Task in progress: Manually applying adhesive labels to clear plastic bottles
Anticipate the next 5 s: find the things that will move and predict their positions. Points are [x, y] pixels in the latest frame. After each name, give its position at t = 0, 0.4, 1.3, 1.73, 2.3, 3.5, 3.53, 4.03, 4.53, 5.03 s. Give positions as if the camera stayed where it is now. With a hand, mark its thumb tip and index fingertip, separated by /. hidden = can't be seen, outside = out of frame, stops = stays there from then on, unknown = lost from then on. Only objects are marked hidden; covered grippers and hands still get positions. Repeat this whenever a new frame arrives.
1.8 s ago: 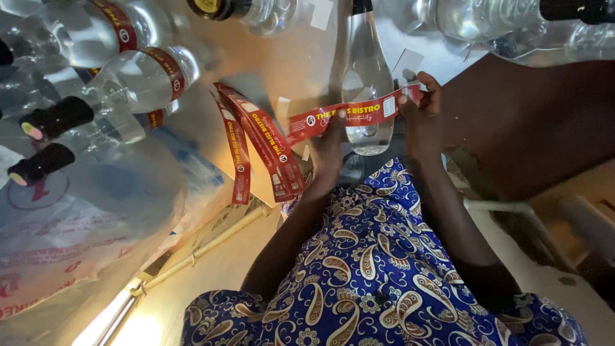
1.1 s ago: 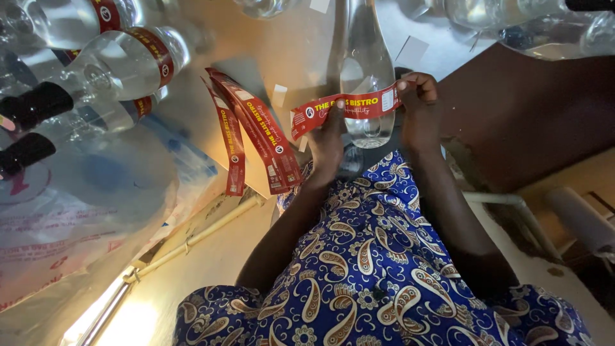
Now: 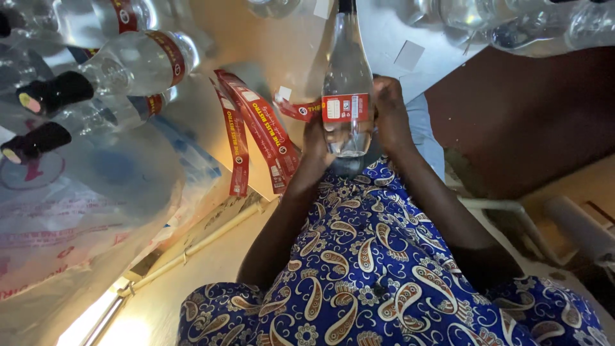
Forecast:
clear bottle with black cap: [347, 85] [345, 84] [376, 152] [423, 219] [444, 254] [452, 263] [451, 263] [429, 263] [352, 184] [155, 153]
red Bliss Bistro label: [339, 108] [333, 108] [354, 181] [376, 249] [391, 270] [392, 290] [392, 290] [374, 277] hidden hidden
left hand: [326, 110]/[338, 109] [337, 110]/[348, 114] [327, 147]/[339, 157] [370, 253]/[369, 227] [387, 297]/[377, 282] [409, 286]/[385, 266] [409, 283]/[385, 264] [349, 295]/[370, 244] [354, 206]/[335, 161] [163, 161]/[126, 158]
right hand: [383, 82]/[375, 86] [349, 127]/[368, 76] [425, 74]/[388, 75] [613, 154]/[541, 145] outside/[593, 230] outside outside outside/[608, 274] [310, 241]/[328, 230] [266, 165]/[256, 134]

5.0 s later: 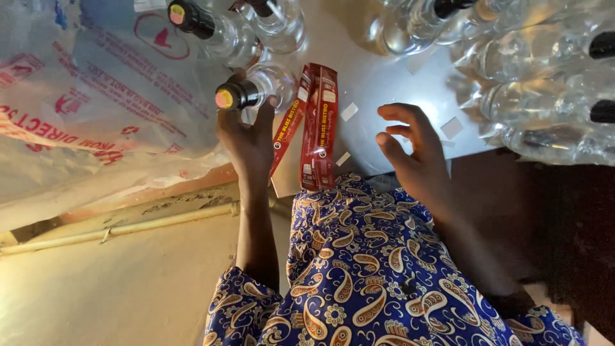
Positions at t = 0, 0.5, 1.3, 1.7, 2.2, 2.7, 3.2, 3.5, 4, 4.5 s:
clear bottle with black cap: [258, 89] [239, 87] stops
red Bliss Bistro label: hidden [317, 117] [353, 123] [400, 126] [429, 162] [392, 143] [466, 189] [474, 170] [418, 154] [435, 144]
left hand: [272, 97]/[246, 77] [251, 93]/[215, 85] [352, 107]/[363, 105] [409, 131]/[411, 121] [421, 160]/[424, 149] [354, 103]/[354, 99] [414, 155]/[410, 122] [475, 194]/[483, 183] [444, 172]/[445, 166] [415, 144]/[427, 132]
right hand: [379, 134]/[382, 109] [324, 86]/[334, 71] [382, 101]/[381, 104] [405, 138]/[412, 107] [517, 162]/[490, 159] [420, 205]/[424, 178] [490, 194]/[528, 167] [484, 202]/[499, 173] [495, 204]/[501, 180] [496, 198]/[509, 183]

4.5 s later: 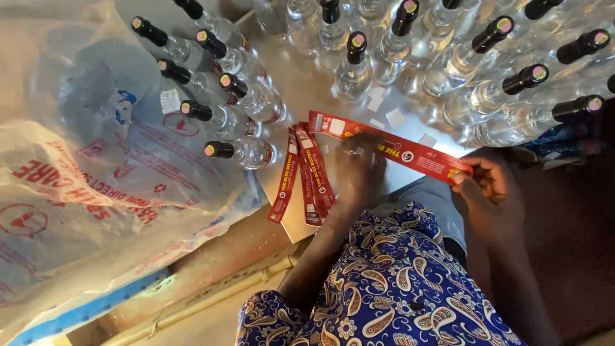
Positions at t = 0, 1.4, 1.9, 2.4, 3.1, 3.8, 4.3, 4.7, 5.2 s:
clear bottle with black cap: [354, 72] [356, 70] [365, 132] [375, 136] [378, 148] [380, 151] [378, 155] [368, 155] [362, 159]
red Bliss Bistro label: [389, 148] [475, 151] [418, 157] [366, 147] [361, 167] [365, 168] [359, 169] [354, 169] [350, 171]
left hand: [374, 153]/[377, 140] [366, 86]/[339, 59] [372, 121]/[355, 116] [377, 162]/[369, 147] [365, 169]/[356, 164] [364, 163]/[357, 160] [361, 166]/[354, 162] [350, 165]/[349, 164] [354, 185]/[352, 186]
right hand: [458, 176]/[466, 162] [513, 187]/[498, 159] [461, 144]/[465, 143] [415, 142]/[420, 143] [408, 162]/[411, 166] [406, 163]/[407, 168] [398, 163]/[399, 168] [388, 163]/[386, 168] [382, 150]/[383, 159]

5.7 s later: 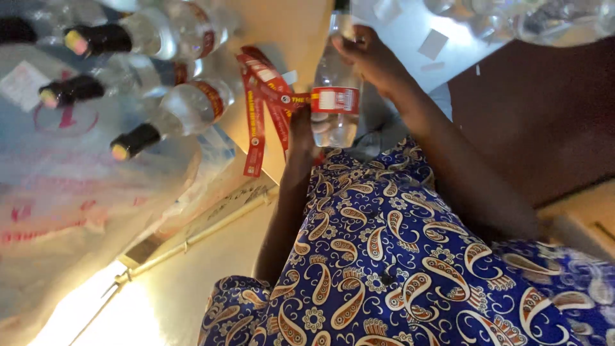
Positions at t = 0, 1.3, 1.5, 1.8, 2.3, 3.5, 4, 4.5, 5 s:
clear bottle with black cap: [337, 82] [470, 185] [473, 190] [474, 193] [475, 198] [472, 206] [378, 101] [210, 50] [203, 89]
red Bliss Bistro label: [325, 100] [423, 189] [419, 193] [421, 195] [420, 198] [417, 200] [319, 107] hidden hidden
pile of red label strips: [266, 108] [266, 108] [266, 108] [266, 108] [266, 108] [266, 108] [264, 111] [287, 97] [292, 92]
left hand: [315, 109]/[323, 110] [415, 213]/[406, 205] [412, 213]/[414, 200] [419, 208]/[417, 199] [422, 207]/[408, 191] [387, 228]/[389, 186] [272, 104]/[240, 86] [304, 94]/[271, 76] [303, 102]/[280, 92]
right hand: [334, 51]/[347, 37] [614, 150]/[577, 152] [613, 159]/[576, 161] [614, 170]/[583, 167] [611, 186]/[581, 183] outside/[610, 201] [385, 93]/[412, 90] [162, 70]/[178, 59] [155, 121]/[148, 94]

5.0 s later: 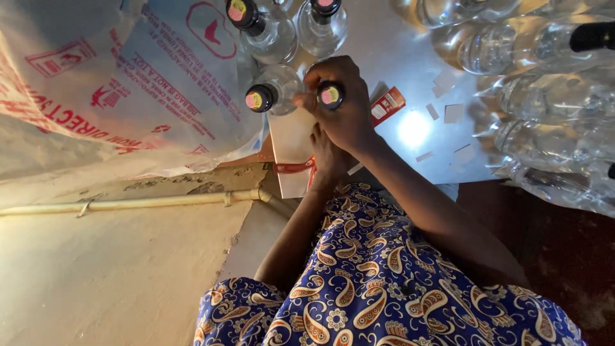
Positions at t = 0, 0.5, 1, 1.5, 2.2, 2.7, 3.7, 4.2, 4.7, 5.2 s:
clear bottle with black cap: [327, 94] [326, 82] stops
red Bliss Bistro label: hidden [315, 153] [443, 203] [492, 245] [469, 184] [498, 224] [471, 190] [471, 195] [508, 230] [501, 242]
left hand: [352, 142]/[336, 123] [343, 132]/[344, 119] [441, 207]/[440, 204] [480, 238]/[479, 230] [486, 168]/[491, 159] [490, 179]/[477, 126] [496, 237]/[508, 245] [485, 183]/[480, 149] [528, 244]/[509, 231] [522, 78]/[526, 22]
right hand: [294, 99]/[312, 76] [401, 136]/[413, 118] [469, 195]/[459, 174] [525, 256]/[505, 230] [446, 246]/[446, 244] [536, 263]/[543, 244] [528, 274]/[533, 244] [503, 266]/[506, 253] [581, 257]/[590, 249] [556, 279]/[545, 263]

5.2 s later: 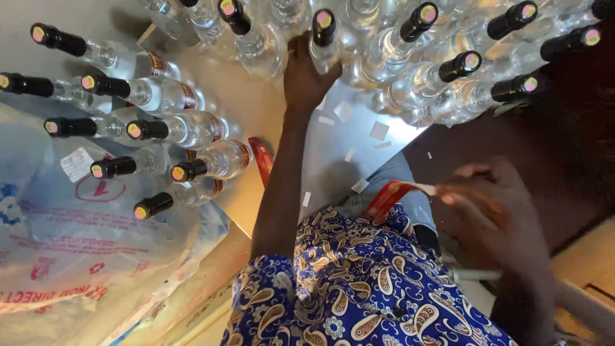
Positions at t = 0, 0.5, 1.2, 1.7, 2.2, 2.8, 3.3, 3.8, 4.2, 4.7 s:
clear bottle with black cap: [325, 46] [346, 129] [359, 131] [361, 132] [357, 139] [351, 140] [335, 147] [339, 149] [338, 153] [376, 178]
red Bliss Bistro label: [394, 192] [336, 135] [336, 163] [337, 160] [334, 164] [330, 165] [320, 168] [324, 169] [332, 171] [353, 200]
left hand: [342, 63]/[311, 33] [359, 140]/[340, 133] [345, 161]/[334, 162] [344, 159]/[334, 158] [341, 160]/[330, 157] [333, 166]/[326, 164] [322, 179]/[318, 178] [322, 177]/[325, 181] [322, 177]/[327, 178] [338, 168]/[351, 174]
right hand: [452, 195]/[442, 185] [404, 130]/[406, 127] [391, 152]/[390, 156] [386, 148]/[384, 153] [382, 148]/[380, 153] [371, 149]/[371, 152] [351, 144]/[357, 150] [345, 171]/[355, 141] [336, 111]/[332, 112] [436, 117]/[409, 127]

